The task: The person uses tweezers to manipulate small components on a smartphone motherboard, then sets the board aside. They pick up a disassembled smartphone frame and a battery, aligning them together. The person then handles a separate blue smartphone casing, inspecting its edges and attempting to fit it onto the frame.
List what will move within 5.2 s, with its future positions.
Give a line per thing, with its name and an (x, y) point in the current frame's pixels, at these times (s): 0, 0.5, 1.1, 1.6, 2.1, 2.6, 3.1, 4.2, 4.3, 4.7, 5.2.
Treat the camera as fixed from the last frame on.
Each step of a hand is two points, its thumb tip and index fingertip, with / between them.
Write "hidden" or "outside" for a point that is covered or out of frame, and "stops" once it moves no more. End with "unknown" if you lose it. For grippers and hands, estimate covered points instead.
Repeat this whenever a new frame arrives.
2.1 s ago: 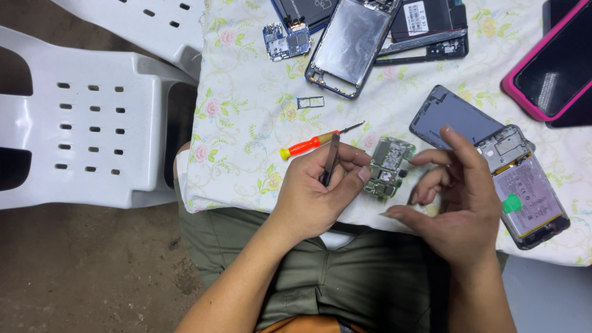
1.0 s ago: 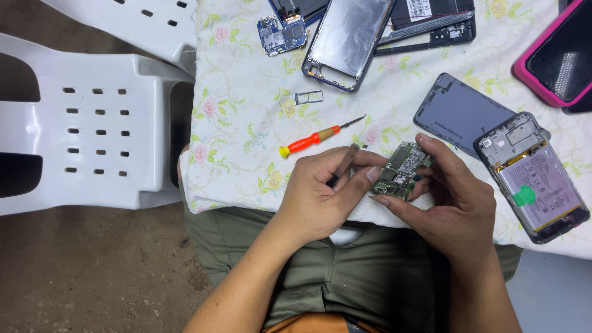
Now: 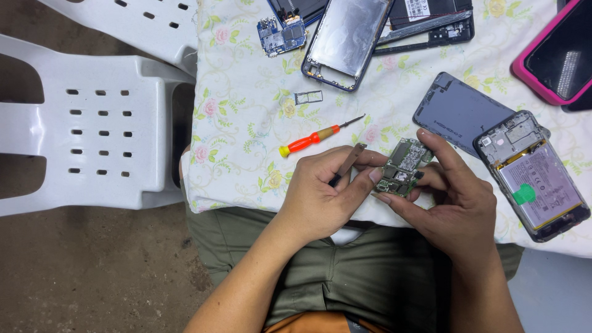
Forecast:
metal tweezers: (347, 165) (349, 165) (348, 165) (349, 164) (348, 165) (349, 165) (350, 164) (369, 179) (365, 177) (357, 170) (354, 172)
left hand: (376, 174)/(382, 162) (376, 175)/(381, 161) (379, 178)/(382, 162) (378, 177)/(379, 160) (378, 177)/(379, 160) (379, 178)/(381, 159) (377, 179)/(378, 161) (401, 215)/(399, 168) (392, 207)/(394, 169) (378, 175)/(373, 182) (385, 178)/(392, 169)
right hand: (384, 196)/(424, 131) (382, 201)/(421, 131) (379, 199)/(417, 132) (379, 199)/(416, 132) (379, 199)/(417, 132) (381, 197)/(423, 133) (382, 196)/(421, 133) (388, 202)/(421, 140) (388, 198)/(424, 139) (387, 196)/(424, 142) (422, 177)/(442, 158)

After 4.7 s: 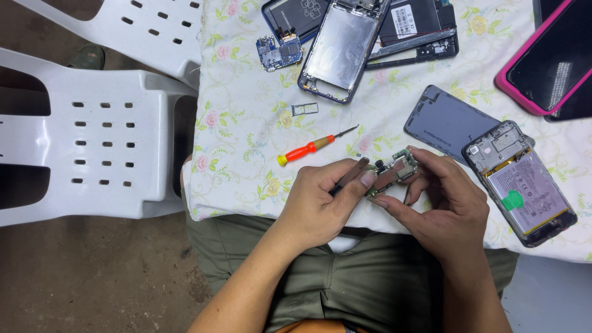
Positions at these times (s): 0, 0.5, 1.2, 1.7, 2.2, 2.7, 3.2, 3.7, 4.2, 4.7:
green smartphone motherboard: (392, 172) (401, 177) (275, 45) (281, 38) (287, 32) (276, 22) (267, 80) (256, 79) (265, 69) hidden
metal tweezers: (350, 176) (347, 176) (257, 50) (262, 41) (273, 46) (258, 47) (233, 96) (262, 102) (270, 109) hidden
blue circuit board: (279, 53) (279, 53) (279, 53) (279, 51) (285, 49) (277, 40) (259, 96) (270, 89) hidden hidden
left hand: (369, 179)/(365, 186) (374, 181)/(381, 174) (277, 68)/(257, 33) (273, 60)/(261, 38) (290, 66)/(270, 42) (279, 57)/(256, 45) (237, 98)/(237, 82) (254, 115)/(258, 97) (286, 88)/(282, 83) (304, 44)/(292, 39)
right hand: (378, 200)/(411, 149) (410, 182)/(428, 164) (403, 171)/(411, 148) (403, 168)/(412, 145) (402, 167)/(410, 147) (405, 170)/(413, 148) (402, 169)/(410, 147) (399, 171)/(407, 149) stops

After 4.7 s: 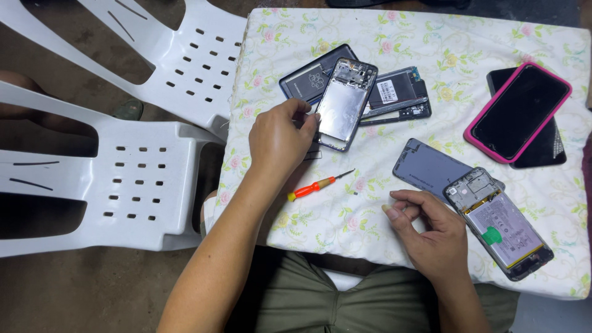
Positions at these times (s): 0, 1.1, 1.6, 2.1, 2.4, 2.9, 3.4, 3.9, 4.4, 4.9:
blue-edged phone frame with silver plate: (344, 105) (344, 105) (344, 105) (344, 108) (355, 123) (389, 185) (389, 184) (376, 187) stops
left hand: (315, 117)/(307, 113) (268, 148)/(256, 137) (289, 146)/(279, 141) (317, 131)/(310, 130) (315, 147)/(314, 143) (340, 209)/(339, 201) (343, 214)/(340, 202) (341, 210)/(338, 201) stops
right hand: (390, 212)/(395, 195) (389, 212)/(393, 195) (388, 214)/(394, 196) (389, 213)/(394, 196) (391, 215)/(396, 197) (403, 209)/(419, 179) (394, 212)/(418, 175) (391, 212)/(418, 177) (478, 234)/(508, 207) (460, 231)/(488, 199)

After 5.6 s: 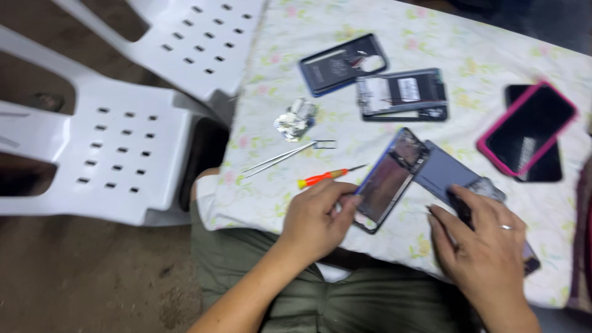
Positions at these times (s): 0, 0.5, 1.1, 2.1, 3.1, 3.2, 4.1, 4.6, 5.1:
blue-edged phone frame with silver plate: (389, 180) (378, 183) (368, 201) (393, 190) (392, 188) (393, 186) (397, 187) (397, 187) (393, 190)
opened phone with battery and green sticker: (495, 222) (484, 226) (484, 226) (493, 231) (467, 212) (464, 209) (480, 236) (458, 230) (458, 232)
right hand: (428, 219)/(431, 205) (394, 183)/(394, 167) (323, 120)/(328, 96) (478, 247)/(528, 228) (490, 217)/(471, 187) (493, 213)/(475, 185) (525, 210)/(494, 198) (501, 209)/(466, 199) (476, 213)/(461, 202)

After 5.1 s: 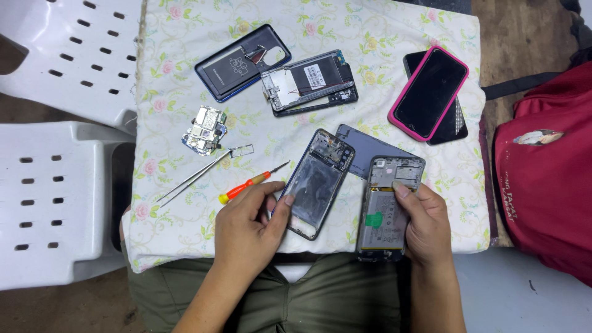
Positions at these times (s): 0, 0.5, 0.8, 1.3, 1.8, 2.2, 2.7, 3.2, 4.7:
blue-edged phone frame with silver plate: (316, 184) (306, 182) (303, 184) (279, 191) (239, 184) (253, 179) (306, 177) (357, 196) (363, 196)
opened phone with battery and green sticker: (389, 209) (400, 205) (402, 204) (402, 201) (419, 194) (412, 196) (390, 214) (377, 203) (368, 203)
left hand: (290, 199)/(281, 187) (288, 203)/(294, 193) (295, 218)/(300, 187) (283, 217)/(302, 181) (204, 183)/(265, 171) (225, 180)/(275, 172) (305, 212)/(300, 164) (351, 236)/(354, 185) (348, 242)/(355, 186)
right hand: (402, 187)/(388, 180) (411, 188)/(400, 175) (414, 185)/(399, 172) (420, 183)/(398, 171) (470, 174)/(416, 168) (459, 176)/(414, 157) (438, 202)/(387, 163) (378, 198)/(359, 162) (360, 221)/(369, 159)

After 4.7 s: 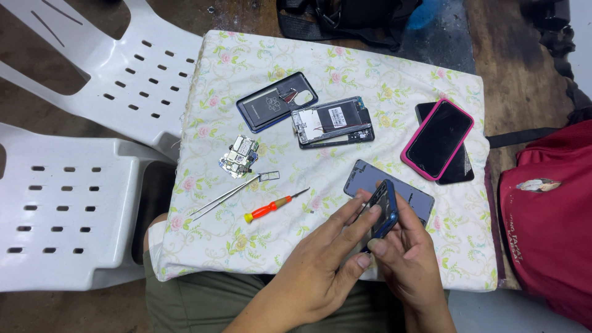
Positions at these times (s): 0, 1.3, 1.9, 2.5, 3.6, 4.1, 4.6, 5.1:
blue-edged phone frame with silver plate: (379, 220) (383, 204) (358, 208) (358, 220) (362, 234) (350, 233) (344, 232) (344, 232)
opened phone with battery and green sticker: (385, 225) (385, 209) (361, 210) (360, 222) (362, 236) (350, 235) (345, 233) (344, 235)
left hand: (367, 258)/(375, 209) (360, 260)/(364, 213) (318, 234)/(332, 213) (317, 237)/(334, 223) (347, 244)/(353, 230) (323, 244)/(329, 228) (304, 245)/(305, 226) (309, 257)/(309, 232)
right hand: (376, 243)/(382, 190) (414, 190)/(390, 174) (420, 192)/(401, 183) (407, 194)/(401, 178) (375, 241)/(374, 229) (374, 237)/(374, 226) (380, 235)/(379, 223) (380, 235)/(379, 223)

